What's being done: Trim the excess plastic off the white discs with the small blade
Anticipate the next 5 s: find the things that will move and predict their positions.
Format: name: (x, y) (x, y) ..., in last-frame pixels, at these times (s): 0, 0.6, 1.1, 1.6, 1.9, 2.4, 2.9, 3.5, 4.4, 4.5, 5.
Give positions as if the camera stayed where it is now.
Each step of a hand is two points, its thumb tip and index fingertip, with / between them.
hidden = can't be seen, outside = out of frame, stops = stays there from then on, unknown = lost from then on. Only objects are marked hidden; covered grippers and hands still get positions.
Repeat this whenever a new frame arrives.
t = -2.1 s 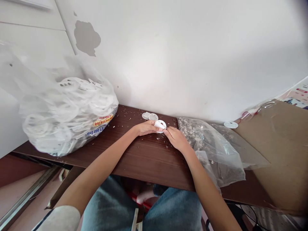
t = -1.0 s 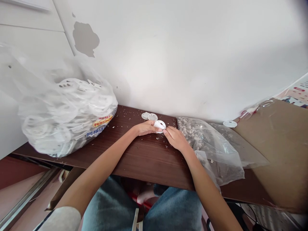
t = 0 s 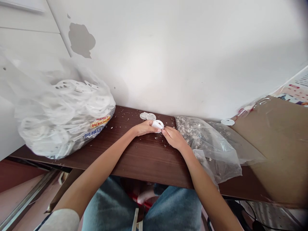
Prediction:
small trimming blade: (163, 130) (162, 129) (163, 127) (164, 126) (164, 127) (163, 128) (163, 126) (169, 122) (168, 122) (168, 122) (166, 125)
right hand: (162, 130)/(165, 137) (163, 130)/(165, 136) (163, 129)/(165, 134) (165, 127)/(167, 134) (165, 128)/(168, 134) (164, 129)/(168, 134) (164, 127)/(168, 133) (164, 127)/(164, 128) (164, 126)/(164, 129) (164, 127)/(164, 129) (166, 126)/(170, 133)

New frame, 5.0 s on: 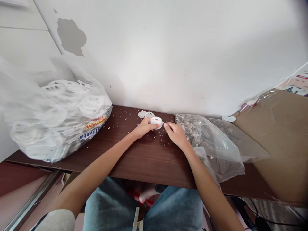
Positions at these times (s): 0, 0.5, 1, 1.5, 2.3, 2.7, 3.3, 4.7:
white plastic disc: (156, 123) (157, 126) (157, 127) (157, 126) (157, 124) (156, 125) (157, 125) (80, 86)
small trimming blade: (164, 123) (163, 127) (162, 129) (162, 129) (164, 128) (163, 127) (163, 126) (169, 122)
left hand: (162, 126)/(159, 124) (161, 129)/(161, 127) (161, 132)/(162, 129) (162, 132)/(162, 128) (163, 128)/(161, 126) (162, 127)/(160, 126) (163, 127)/(161, 125) (82, 75)/(65, 74)
right hand: (165, 124)/(169, 131) (162, 128)/(170, 135) (162, 130)/(163, 135) (162, 130)/(166, 136) (165, 125)/(167, 133) (164, 124)/(166, 134) (164, 123)/(166, 133) (173, 117)/(162, 125)

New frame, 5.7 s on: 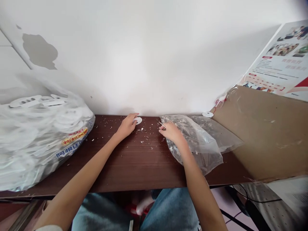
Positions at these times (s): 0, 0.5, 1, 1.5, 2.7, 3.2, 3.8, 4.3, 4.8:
white plastic disc: (138, 120) (140, 125) (145, 128) (144, 132) (143, 129) stops
small trimming blade: (161, 124) (159, 127) (155, 121) (154, 122) (151, 125) (153, 124) stops
left hand: (137, 121)/(138, 114) (142, 125)/(140, 123) (144, 129)/(144, 124) (144, 129)/(146, 129) (144, 129)/(140, 127) stops
right hand: (161, 129)/(161, 130) (163, 131)/(162, 134) (155, 125)/(156, 123) (150, 127)/(149, 125) (147, 130)/(147, 130) (147, 130)/(149, 130) (148, 131)/(150, 131) (149, 127)/(151, 129) (147, 130)/(149, 129)

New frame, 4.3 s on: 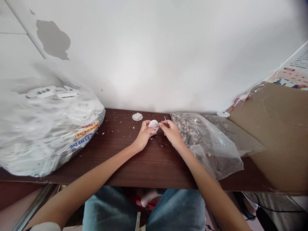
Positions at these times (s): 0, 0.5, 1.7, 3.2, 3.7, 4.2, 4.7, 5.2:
small trimming blade: (166, 121) (164, 121) (162, 125) (160, 125) (160, 124) (160, 123) (158, 127) (157, 129)
left hand: (155, 126)/(152, 124) (154, 126)/(151, 123) (155, 124)/(154, 126) (154, 122)/(155, 123) (154, 122)/(153, 120) (156, 124)/(157, 123) (156, 126)/(156, 126) (156, 127)/(157, 128)
right hand: (159, 124)/(160, 125) (157, 127)/(159, 125) (156, 126)/(159, 125) (159, 129)/(156, 125) (157, 124)/(159, 124) (159, 122)/(159, 124) (157, 128)/(163, 135) (157, 129)/(163, 136)

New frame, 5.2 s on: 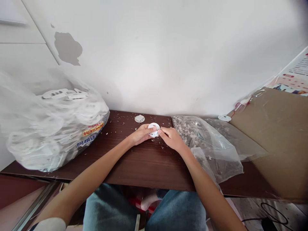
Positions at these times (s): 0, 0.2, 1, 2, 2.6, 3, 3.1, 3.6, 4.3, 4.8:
white plastic disc: (154, 130) (154, 130) (154, 130) (155, 128) (154, 129) (154, 129) (154, 128) (145, 120) (151, 123) (156, 130)
small trimming blade: (159, 130) (159, 130) (160, 131) (160, 130) (160, 131) (160, 131) (160, 130) (165, 124) (157, 130) (166, 124)
left hand: (157, 129)/(159, 129) (157, 129)/(159, 130) (157, 131)/(159, 130) (157, 130)/(158, 129) (158, 133)/(157, 131) (159, 133)/(158, 131) (159, 133)/(157, 129) (150, 122)/(148, 121) (148, 128)/(154, 121) (152, 133)/(157, 130)
right hand: (158, 131)/(164, 138) (158, 131)/(164, 138) (158, 132)/(165, 138) (161, 132)/(165, 136) (160, 132)/(162, 137) (160, 133)/(163, 137) (160, 132)/(164, 137) (166, 130)/(165, 129) (156, 132)/(155, 129) (166, 126)/(164, 127)

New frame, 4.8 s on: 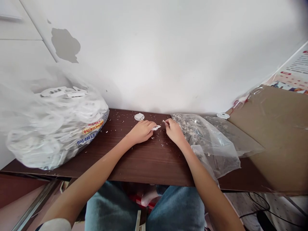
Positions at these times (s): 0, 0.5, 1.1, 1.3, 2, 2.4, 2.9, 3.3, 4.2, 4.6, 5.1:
white plastic disc: (155, 128) (158, 133) (158, 134) (157, 133) (157, 133) (156, 132) (157, 130) (156, 132) (156, 133) (156, 131) (153, 122)
left hand: (152, 131)/(157, 128) (153, 135)/(156, 132) (153, 135)/(154, 133) (152, 134)/(154, 133) (152, 133)/(154, 132) (152, 132)/(154, 131) (152, 132)/(155, 130) (154, 133)/(157, 130) (156, 133)/(156, 131) (156, 132)/(157, 130) (156, 126)/(155, 124)
right hand: (166, 124)/(164, 125) (160, 126)/(160, 126) (158, 131)/(156, 131) (158, 131)/(155, 131) (158, 130)/(155, 130) (158, 129)/(155, 129) (159, 127)/(158, 128) (157, 128)/(157, 127) (157, 128)/(156, 127) (158, 127)/(157, 125) (161, 122)/(162, 128)

